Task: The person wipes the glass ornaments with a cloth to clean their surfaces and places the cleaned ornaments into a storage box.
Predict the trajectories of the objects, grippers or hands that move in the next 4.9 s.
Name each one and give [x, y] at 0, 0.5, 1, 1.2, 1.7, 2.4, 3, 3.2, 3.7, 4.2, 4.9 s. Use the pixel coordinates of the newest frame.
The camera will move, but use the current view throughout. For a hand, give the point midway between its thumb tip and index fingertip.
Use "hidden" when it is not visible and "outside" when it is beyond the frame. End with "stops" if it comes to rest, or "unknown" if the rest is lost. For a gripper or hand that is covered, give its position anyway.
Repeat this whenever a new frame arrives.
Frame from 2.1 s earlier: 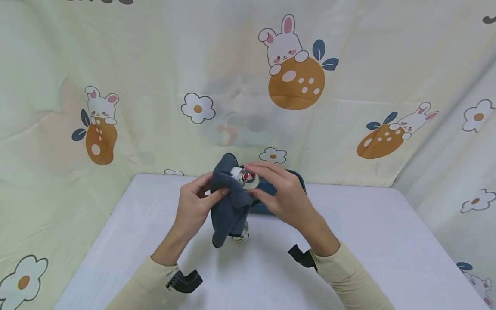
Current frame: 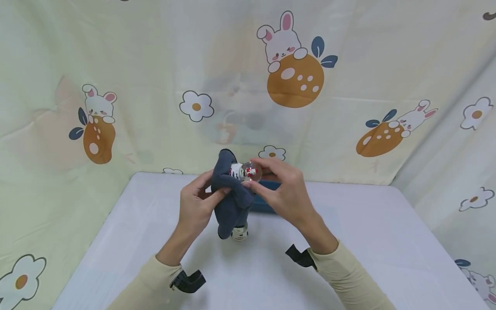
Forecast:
dark blue-grey cloth: [230, 195] [230, 202] [221, 205] [212, 207] [195, 210] [185, 216] [179, 218] [175, 220] [169, 221] [176, 216] [193, 207]
snow globe with red figure: [246, 172] [249, 174] [258, 180] [264, 181] [274, 179] [280, 182] [282, 186] stops
left hand: [237, 179] [237, 181] [229, 187] [222, 188] [206, 190] [200, 195] [197, 198] [193, 199] [186, 200] [192, 196] [207, 188]
right hand: [256, 174] [257, 175] [268, 178] [272, 179] [281, 178] [286, 179] [288, 182] [289, 183] [287, 183] [266, 198] [246, 224]

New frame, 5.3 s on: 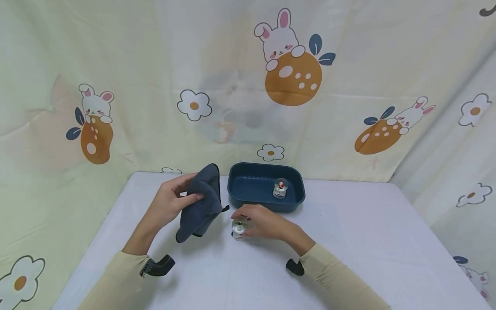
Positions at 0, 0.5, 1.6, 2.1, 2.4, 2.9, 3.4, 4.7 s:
dark blue-grey cloth: [201, 203] [212, 201] [237, 205] [234, 203] [231, 203] [231, 199] stops
snow globe with green figure: [240, 227] [252, 224] [261, 200] [258, 196] [254, 194] [251, 188] [251, 184] [251, 181]
left hand: [213, 185] [224, 183] [247, 186] [243, 184] [240, 183] [239, 178] [242, 183] [243, 185]
right hand: [246, 225] [255, 221] [254, 193] [256, 190] [258, 189] [261, 190] [263, 187] [264, 179]

